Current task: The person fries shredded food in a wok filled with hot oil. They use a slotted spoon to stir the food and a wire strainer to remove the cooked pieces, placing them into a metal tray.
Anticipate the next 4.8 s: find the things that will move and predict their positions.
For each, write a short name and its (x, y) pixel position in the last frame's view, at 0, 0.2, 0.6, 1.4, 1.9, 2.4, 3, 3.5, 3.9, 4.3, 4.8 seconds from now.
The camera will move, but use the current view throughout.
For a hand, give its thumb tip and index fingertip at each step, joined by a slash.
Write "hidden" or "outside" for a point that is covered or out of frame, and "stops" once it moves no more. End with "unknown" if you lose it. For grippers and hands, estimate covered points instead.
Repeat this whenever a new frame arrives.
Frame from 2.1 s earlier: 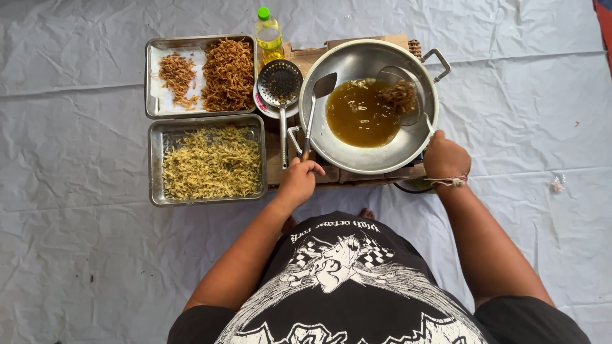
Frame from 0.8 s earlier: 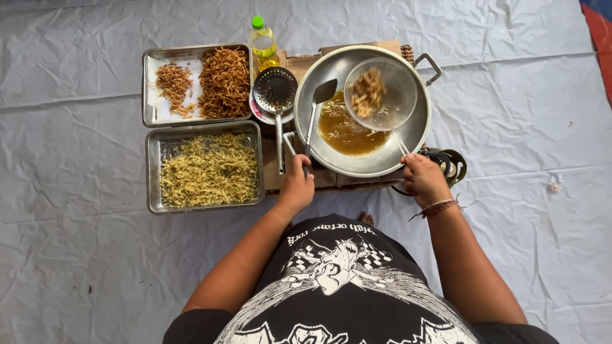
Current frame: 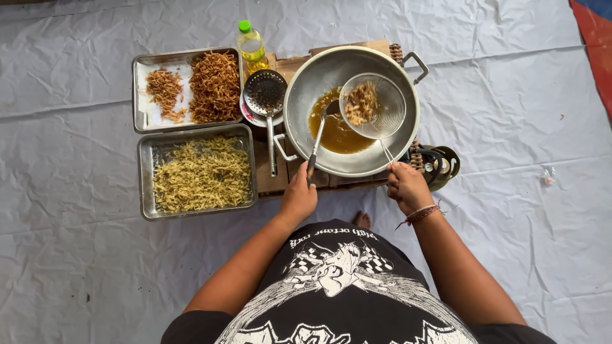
wire mesh strainer: (372, 108) (385, 94) (368, 107) (367, 108) (360, 112) (356, 112) (375, 96) (370, 98) (373, 102) (378, 106) (379, 98)
black spatula with steel shaft: (318, 137) (320, 135) (323, 134) (331, 136) (334, 141) (331, 142) (338, 139) (334, 138) (330, 137) (324, 133) (324, 136)
small batch of golden fried shreds: (361, 103) (371, 83) (358, 102) (359, 109) (353, 114) (350, 115) (368, 100) (363, 104) (368, 107) (372, 111) (372, 103)
left hand: (311, 185)/(306, 162) (312, 185)/(307, 162) (314, 187)/(309, 163) (320, 185)/(317, 159) (321, 187)/(319, 162) (319, 185)/(317, 161) (322, 186)/(320, 160) (322, 185)/(319, 159) (319, 187)/(315, 162) stops

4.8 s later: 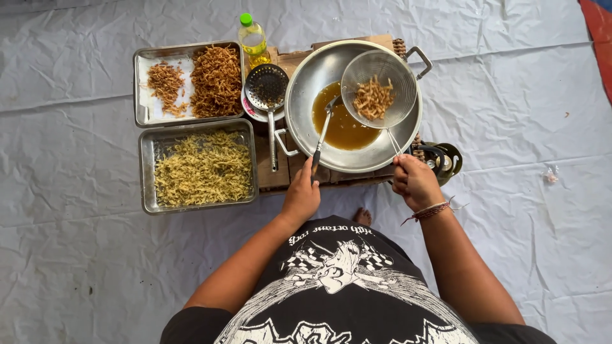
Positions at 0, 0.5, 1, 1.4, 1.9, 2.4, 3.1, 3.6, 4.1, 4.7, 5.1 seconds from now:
wire mesh strainer: (380, 93) (375, 97) (383, 93) (381, 92) (377, 95) (380, 98) (385, 95) (390, 85) (378, 78) (349, 92) (249, 60)
black spatula with steel shaft: (324, 131) (327, 133) (331, 130) (339, 126) (349, 124) (344, 128) (349, 129) (326, 125) (294, 112) (181, 122) (156, 150)
small batch of golden fried shreds: (373, 97) (368, 103) (376, 100) (376, 100) (373, 102) (377, 105) (382, 103) (385, 93) (372, 86) (343, 100) (247, 69)
left hand: (315, 182)/(311, 156) (315, 185)/(312, 160) (319, 182)/(316, 156) (332, 178)/(327, 152) (352, 179)/(341, 154) (352, 180)/(340, 155) (358, 184)/(345, 159) (338, 179)/(322, 156) (300, 173)/(287, 148) (193, 181)/(182, 159) (171, 199)/(160, 183)
right hand: (401, 157)/(394, 161) (398, 162)/(392, 166) (406, 161)/(399, 165) (413, 155)/(406, 161) (422, 148)/(418, 155) (427, 148)/(423, 155) (432, 146)/(429, 153) (430, 141)/(426, 147) (406, 142)/(400, 146) (367, 153)/(363, 161) (263, 131)/(258, 135)

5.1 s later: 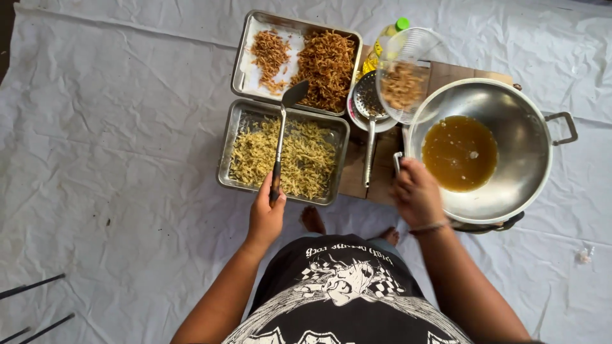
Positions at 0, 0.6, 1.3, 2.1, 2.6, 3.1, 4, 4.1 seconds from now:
wire mesh strainer: (413, 79) (383, 102) (379, 100) stops
black spatula with steel shaft: (280, 139) (263, 158) (258, 162) (232, 153) (219, 150) (218, 151) (219, 145) (220, 145)
small batch of golden fried shreds: (403, 86) (379, 108) (376, 106) stops
left hand: (282, 195)/(271, 173) (265, 209)/(255, 186) (263, 211)/(252, 192) (225, 199)/(220, 179) (202, 197)/(202, 176) (199, 196)/(200, 177) (201, 189)/(201, 169) (202, 189)/(203, 169)
right hand: (408, 161)/(402, 164) (366, 143)/(358, 144) (353, 149)/(353, 147) (308, 160)/(319, 146) (271, 170)/(276, 147) (310, 156)/(313, 150) (314, 143)/(318, 140) (318, 147)/(319, 144)

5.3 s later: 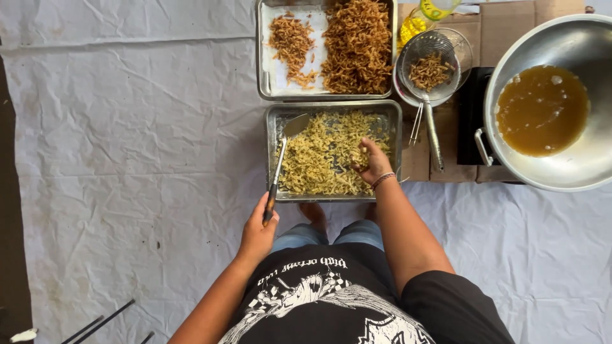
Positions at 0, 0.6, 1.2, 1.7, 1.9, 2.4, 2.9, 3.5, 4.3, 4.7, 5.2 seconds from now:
black spatula with steel shaft: (279, 164) (278, 165) (296, 160) (302, 177) (302, 177) (309, 173) (328, 189) (346, 189) (339, 189) (339, 203) (342, 201)
handful of pale raw shreds: (364, 155) (391, 160) (537, 139) (535, 64) (534, 83) (593, 147) (561, 107) stops
left hand: (274, 218)/(267, 194) (280, 219)/(269, 197) (305, 212)/(289, 190) (315, 230)/(297, 209) (316, 229)/(298, 209) (322, 225)/(304, 205) (346, 241)/(323, 222) (364, 240)/(340, 221) (355, 241)/(332, 222) (357, 253)/(335, 235) (361, 252)/(338, 233)
right hand: (364, 139)/(364, 148) (386, 143)/(378, 145) (526, 125)/(525, 125) (526, 59)/(538, 55) (532, 84)/(521, 74) (578, 157)/(565, 150) outside outside/(604, 67) (522, 90)/(513, 96) (595, 80)/(582, 88) (563, 158)/(555, 158)

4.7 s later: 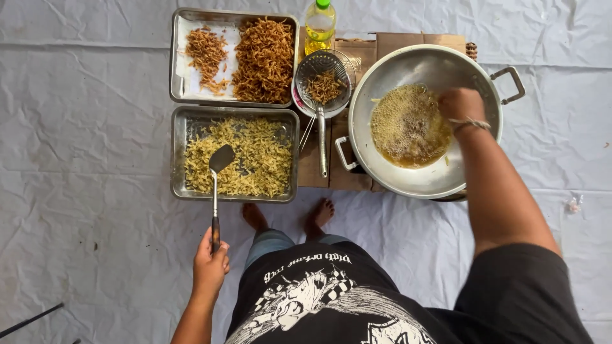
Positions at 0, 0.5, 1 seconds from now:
right hand: (445, 100)/(439, 106) (418, 167)/(413, 166) (447, 155)/(443, 155)

